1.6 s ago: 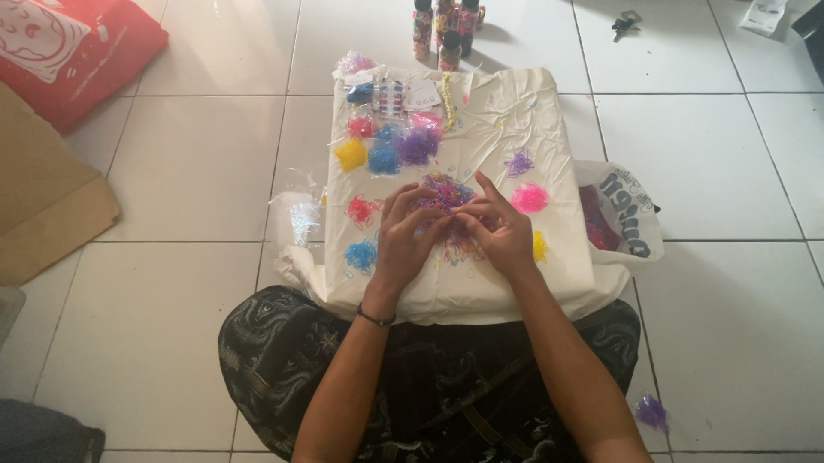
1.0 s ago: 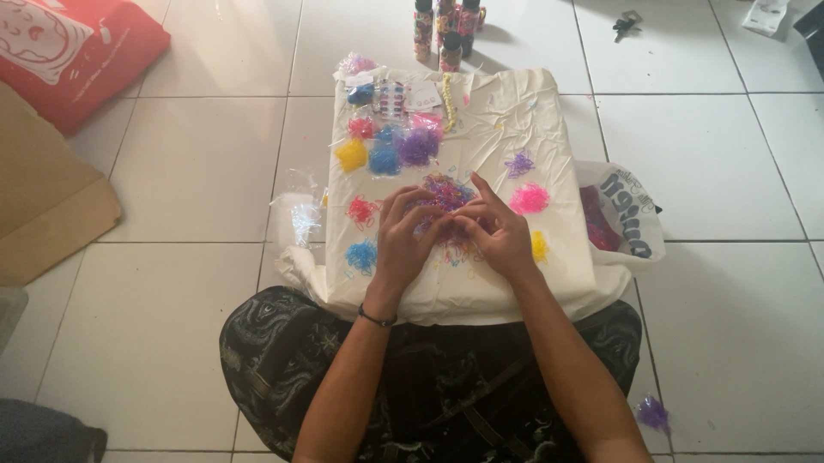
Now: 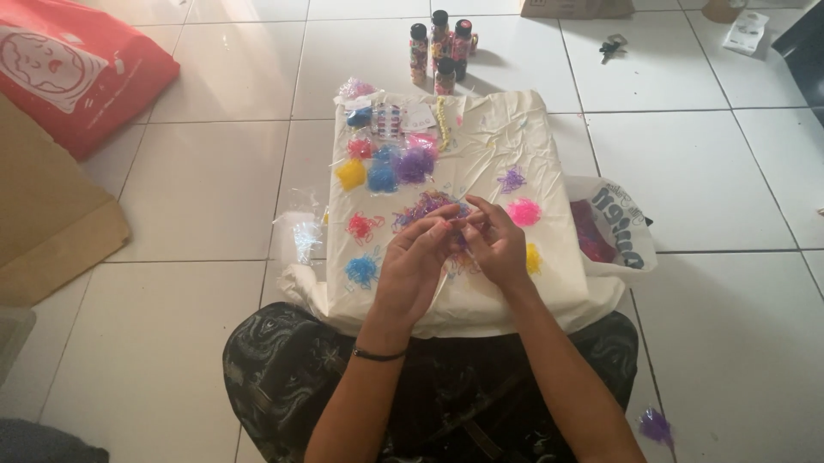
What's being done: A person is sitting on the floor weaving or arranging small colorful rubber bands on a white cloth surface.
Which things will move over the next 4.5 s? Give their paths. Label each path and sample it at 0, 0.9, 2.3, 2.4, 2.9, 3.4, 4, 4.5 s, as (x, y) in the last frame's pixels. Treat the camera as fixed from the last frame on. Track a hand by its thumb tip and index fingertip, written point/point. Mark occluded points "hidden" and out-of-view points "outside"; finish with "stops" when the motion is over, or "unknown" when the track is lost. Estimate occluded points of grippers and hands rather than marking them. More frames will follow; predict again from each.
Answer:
left hand: (436, 227)/(449, 224) (350, 222)/(353, 220) (425, 202)/(426, 203) (472, 203)/(471, 198) (508, 182)/(530, 161) (408, 232)/(416, 216) (345, 250)/(358, 231) (350, 245)/(359, 231)
right hand: (462, 228)/(466, 199) (460, 228)/(462, 207) (452, 232)/(454, 218) (439, 242)/(447, 229) (440, 245)/(447, 234) (410, 268)/(434, 195) (393, 271)/(387, 258) (402, 255)/(403, 255)

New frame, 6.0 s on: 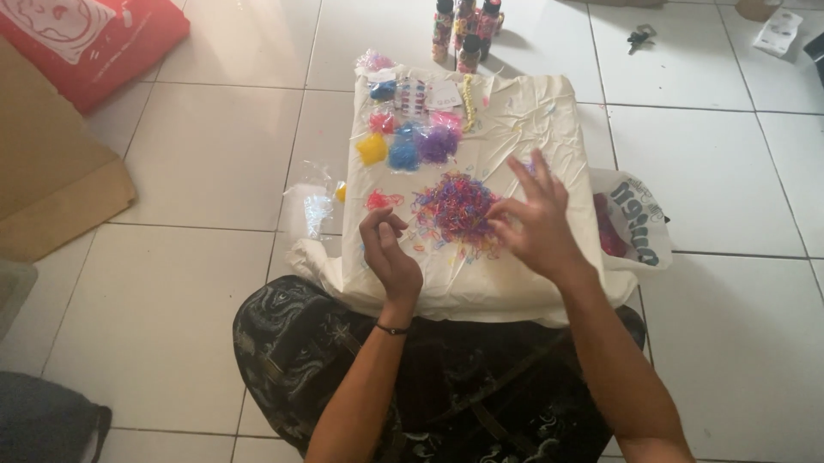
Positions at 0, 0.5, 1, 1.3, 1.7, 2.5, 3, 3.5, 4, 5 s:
left hand: (380, 224)/(393, 209) (380, 225)/(393, 209) (381, 224)/(394, 210) (385, 221)/(400, 212) (412, 220)/(423, 219) (441, 220)/(448, 227) (443, 214)/(449, 228) (457, 221)/(454, 245) (449, 218)/(450, 241) (445, 220)/(449, 220)
right hand: (491, 219)/(493, 218) (428, 235)/(429, 227) (431, 234)/(434, 229) (448, 226)/(457, 225) (478, 208)/(483, 209) (465, 231)/(483, 197) (460, 237)/(482, 194) (457, 233)/(478, 188) (452, 236)/(477, 185) (473, 235)/(504, 184)

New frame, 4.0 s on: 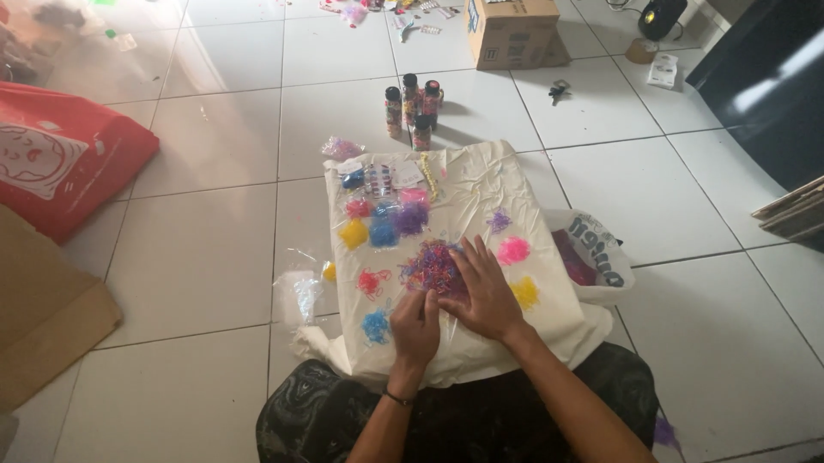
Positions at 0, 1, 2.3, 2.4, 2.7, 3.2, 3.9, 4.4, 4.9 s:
left hand: (430, 290)/(435, 309) (427, 291)/(431, 290) (421, 276)/(430, 260) (421, 276)/(428, 260) (422, 277)/(428, 261) (443, 281)/(432, 261) (440, 281)/(434, 264) stops
right hand: (436, 303)/(449, 251) (454, 301)/(472, 248) (448, 300)/(443, 289) (449, 303)/(444, 292) (445, 313)/(440, 286) (460, 295)/(456, 268) (452, 270)/(452, 249) (465, 266)/(458, 261) (446, 265)/(451, 263)

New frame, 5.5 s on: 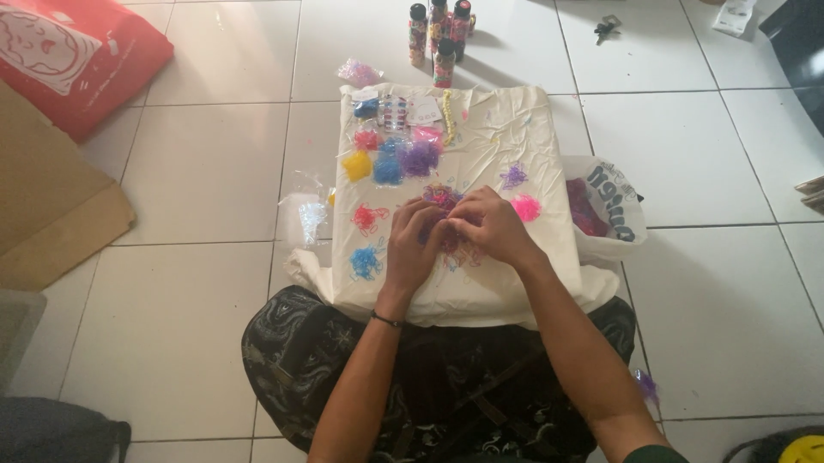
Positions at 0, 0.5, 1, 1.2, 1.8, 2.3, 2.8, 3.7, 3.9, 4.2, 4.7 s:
left hand: (449, 220)/(444, 211) (442, 218)/(440, 213) (439, 217)/(434, 208) (439, 218)/(433, 207) (427, 216)/(433, 205) (425, 219)/(434, 205) (416, 220)/(422, 200) (434, 216)/(427, 202) (441, 218)/(438, 212) (439, 216)/(438, 214) (446, 221)/(444, 217)
right hand: (449, 226)/(449, 220) (469, 211)/(464, 212) (518, 204)/(517, 194) (535, 201)/(532, 197) (462, 245)/(463, 219) (428, 264)/(429, 229) (439, 204)/(442, 193) (447, 218)/(449, 211) (446, 226)/(446, 216) (454, 223)/(452, 216) (451, 238)/(447, 231)

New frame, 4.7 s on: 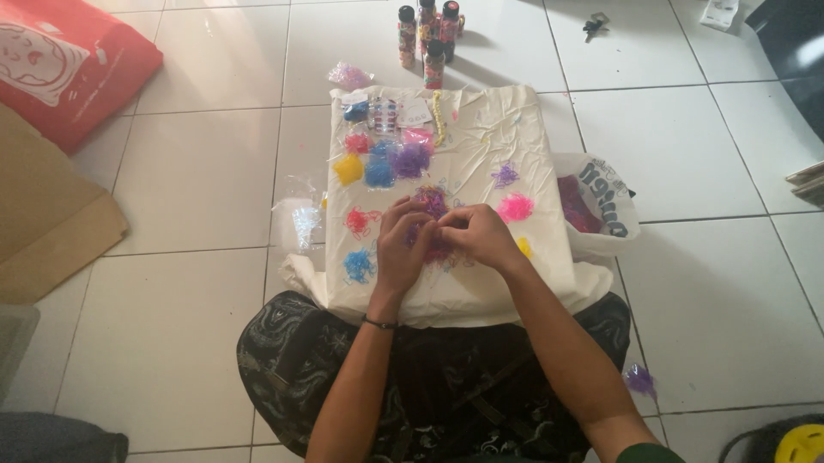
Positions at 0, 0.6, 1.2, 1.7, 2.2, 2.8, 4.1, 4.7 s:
left hand: (435, 222)/(433, 219) (431, 219)/(430, 210) (425, 217)/(423, 207) (422, 216)/(421, 204) (420, 218)/(421, 205) (450, 230)/(430, 200) (427, 228)/(426, 200) (442, 228)/(428, 201)
right hand: (441, 239)/(438, 232) (528, 204)/(526, 201) (534, 205)/(536, 202) (456, 241)/(451, 224) (441, 230)/(436, 213) (459, 239)/(449, 219) (455, 203)/(448, 188) (458, 242)/(455, 234)

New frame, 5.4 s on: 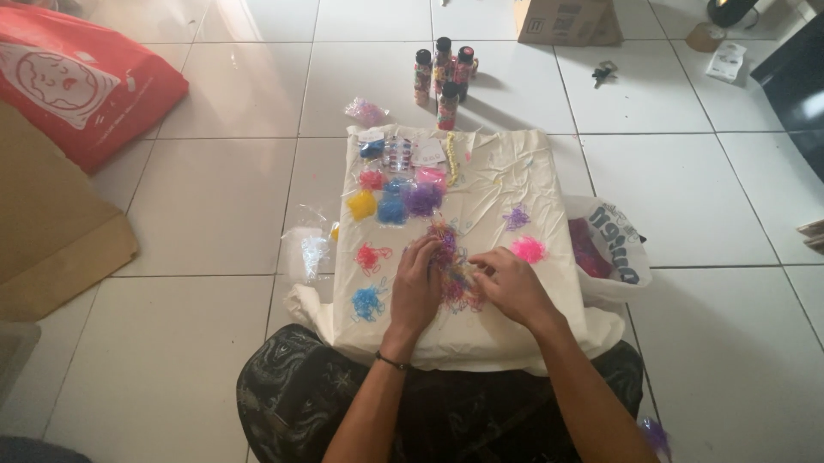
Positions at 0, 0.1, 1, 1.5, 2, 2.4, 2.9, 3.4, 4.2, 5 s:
left hand: (434, 264)/(443, 242) (433, 262)/(442, 242) (436, 259)/(441, 239) (433, 262)/(439, 242) (432, 263)/(436, 242) (448, 263)/(446, 245) (451, 267)/(449, 264) (444, 262)/(443, 263) (450, 266)/(445, 266) (433, 260)/(437, 253)
right hand: (478, 278)/(469, 262) (479, 295)/(474, 274) (463, 296)/(463, 275) (463, 249)/(458, 238) (465, 256)/(466, 249) (457, 274)/(452, 266) (456, 277)/(455, 269) (462, 269)/(459, 262) (518, 247)/(519, 243) (507, 272)/(503, 258)

